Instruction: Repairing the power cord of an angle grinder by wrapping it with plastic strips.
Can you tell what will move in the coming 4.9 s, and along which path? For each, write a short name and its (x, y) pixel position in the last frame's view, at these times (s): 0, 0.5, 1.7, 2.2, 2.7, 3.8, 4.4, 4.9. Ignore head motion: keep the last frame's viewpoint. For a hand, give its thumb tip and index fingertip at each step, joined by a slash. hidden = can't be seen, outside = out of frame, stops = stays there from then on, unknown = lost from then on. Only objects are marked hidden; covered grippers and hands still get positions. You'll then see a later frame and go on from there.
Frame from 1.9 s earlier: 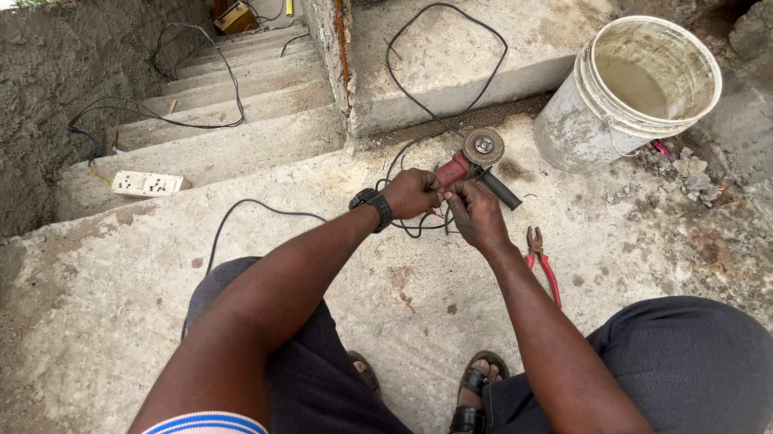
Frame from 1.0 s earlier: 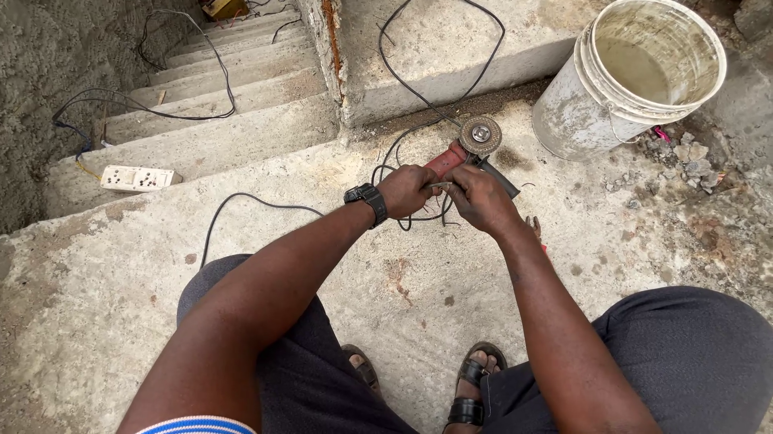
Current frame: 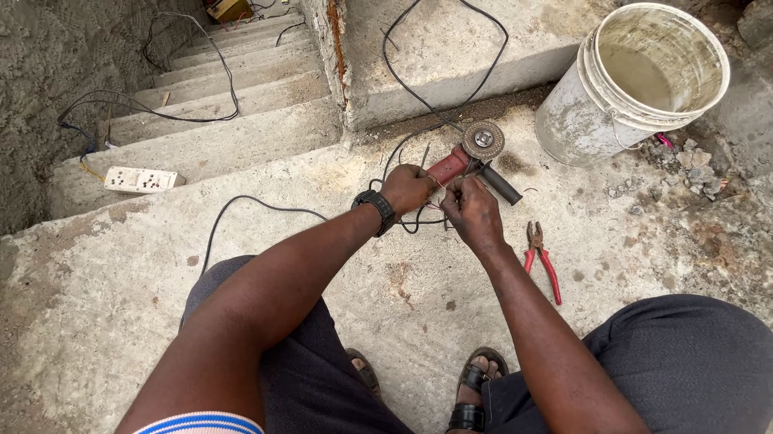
black power cord: (430, 187) (431, 189) (441, 173) (431, 196) (430, 178) (442, 180) stops
thin plastic strip: (440, 184) (440, 188) (449, 168) hidden hidden (450, 181) (451, 177) (458, 173)
left hand: (432, 184)/(430, 190) (439, 184)/(438, 188) (449, 162)/(451, 167) (439, 185)/(431, 190) (443, 178)/(440, 179) (448, 178)/(445, 178) (451, 181)/(450, 179) (453, 177)/(457, 169)
right hand: (449, 195)/(454, 194) (448, 198)/(452, 196) (451, 176)/(454, 175) (443, 194)/(454, 200) (459, 170)/(459, 168) (453, 191)/(458, 182) (459, 179)/(461, 178) (462, 175)/(455, 180)

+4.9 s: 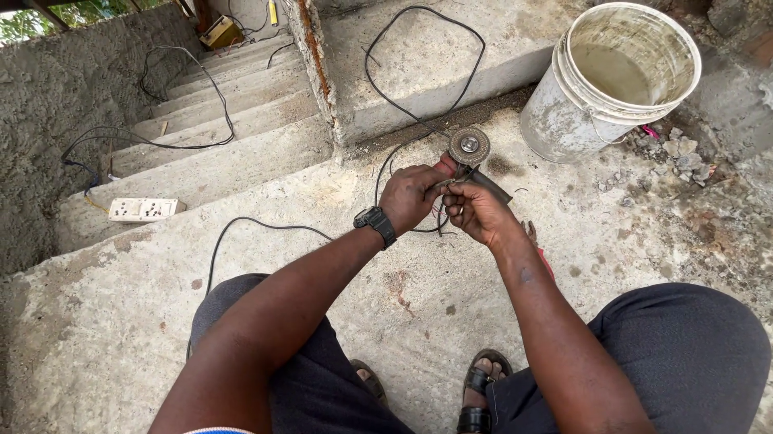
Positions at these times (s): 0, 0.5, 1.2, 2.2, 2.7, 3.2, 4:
black power cord: (436, 190) (434, 184) (435, 192) (409, 183) (417, 196) stops
thin plastic strip: (448, 183) (443, 181) (444, 190) (416, 199) (427, 199) stops
left hand: (443, 188)/(446, 179) (442, 181)/(437, 180) (444, 193)/(437, 194) (417, 164)/(419, 168) (424, 208)/(426, 187) (419, 200)/(422, 192) (418, 209)/(413, 209)
right hand: (453, 185)/(446, 190) (450, 189)/(446, 187) (448, 194)/(447, 191) (427, 211)/(426, 211) (437, 209)/(442, 211) (431, 206)/(432, 204) (434, 204)/(441, 183)

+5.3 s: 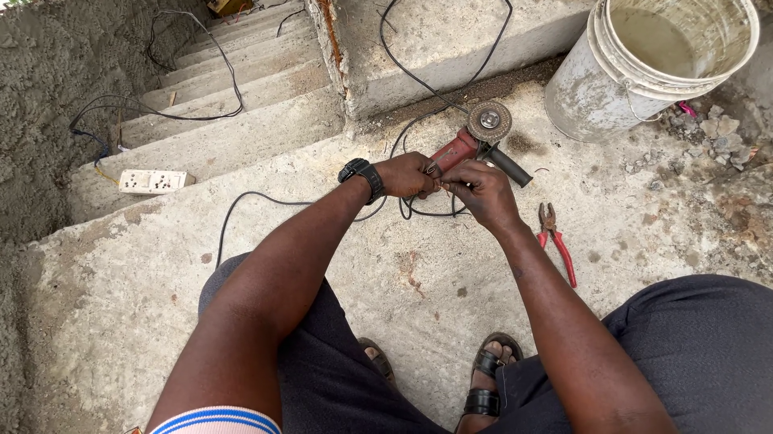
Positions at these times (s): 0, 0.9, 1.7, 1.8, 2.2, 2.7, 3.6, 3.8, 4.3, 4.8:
black power cord: (430, 177) (443, 192) (429, 173) (430, 174) (439, 182) (427, 174) (433, 184) (430, 176) (428, 176) (432, 183)
thin plastic strip: (440, 182) (453, 203) (441, 175) (440, 177) (451, 191) (438, 173) (446, 191) (442, 174) (436, 183) (444, 188)
left hand: (437, 188)/(431, 192) (443, 189)/(444, 180) (437, 177)/(434, 176) (437, 179)/(434, 177) (440, 181)/(439, 174) (435, 179)/(435, 181) stops
right hand: (444, 187)/(443, 179) (455, 190)/(460, 196) (448, 190)/(448, 175) (447, 189)/(447, 179) (452, 178)/(452, 187) (455, 190)/(454, 159) (448, 182)/(438, 191) (460, 175)/(451, 176) (441, 194)/(443, 185) (448, 179)/(447, 193)

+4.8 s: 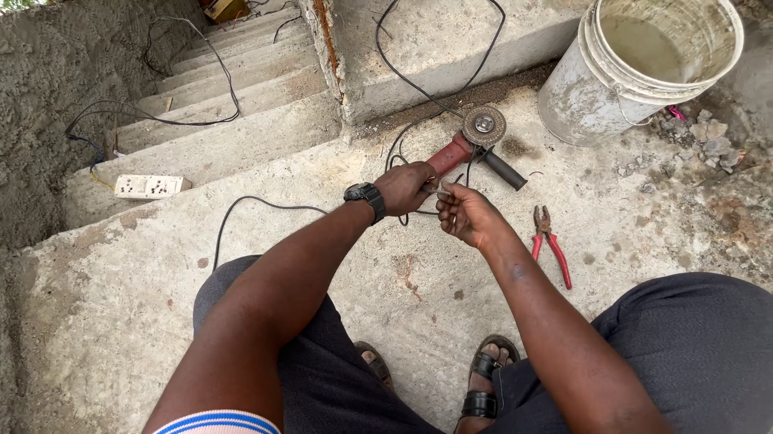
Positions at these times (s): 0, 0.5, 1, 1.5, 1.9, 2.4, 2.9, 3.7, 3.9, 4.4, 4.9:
thin plastic strip: (440, 192) (433, 188) (439, 187) (431, 176) (433, 186) (436, 173) (446, 184) stops
left hand: (429, 190)/(430, 182) (431, 189)/(428, 191) (436, 189)/(430, 185) (428, 184)/(423, 182) (430, 183)/(431, 182) (437, 180)/(434, 175) (438, 183)/(438, 184) (442, 180)/(441, 180) (440, 179)/(440, 179) (446, 181)/(443, 183) (443, 175)/(442, 177)
right hand: (444, 183)/(442, 196) (436, 197)/(441, 189) (446, 186)/(440, 201) (430, 204)/(440, 174) (436, 188)/(442, 193) (441, 171)/(434, 189) (452, 189)/(462, 163) (470, 169)/(445, 184) (443, 191)/(449, 164) (450, 184)/(449, 202) (447, 193)/(460, 167)

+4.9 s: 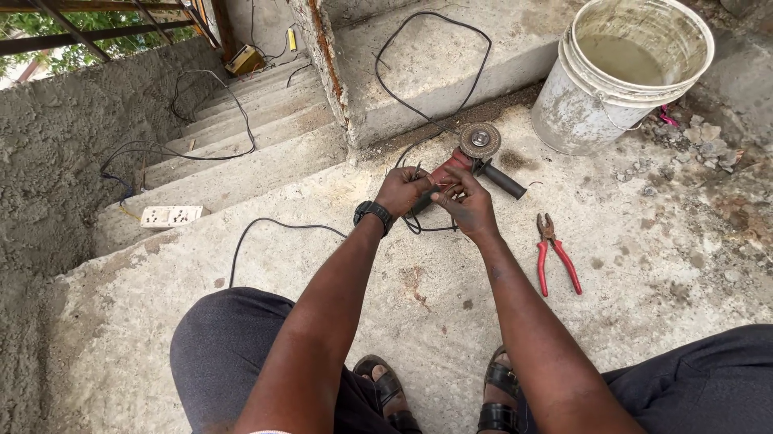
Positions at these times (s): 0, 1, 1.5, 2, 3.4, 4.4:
right hand: (433, 195)/(444, 171) (437, 184)/(445, 166) (442, 179)/(444, 191) (454, 173)/(452, 196) (449, 178)/(451, 198) (433, 190)/(435, 183)

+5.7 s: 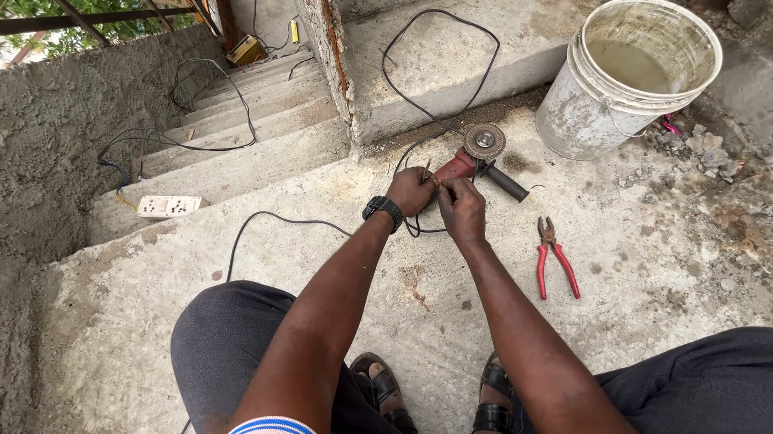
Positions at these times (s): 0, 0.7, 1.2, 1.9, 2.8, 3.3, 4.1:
black power cord: (429, 182) (433, 187) (427, 190) (428, 190) (437, 224) (423, 209) (409, 197)
left hand: (434, 180)/(428, 184) (438, 189)/(434, 189) (433, 200)/(431, 201) (431, 193)/(430, 193) (426, 238)/(419, 235) (422, 214)/(418, 213) (418, 201)/(412, 199)
right hand: (441, 190)/(444, 186) (450, 190)/(445, 188) (435, 199)/(436, 197) (446, 187)/(443, 188) outside (518, 141)/(526, 131) (516, 174)/(521, 158)

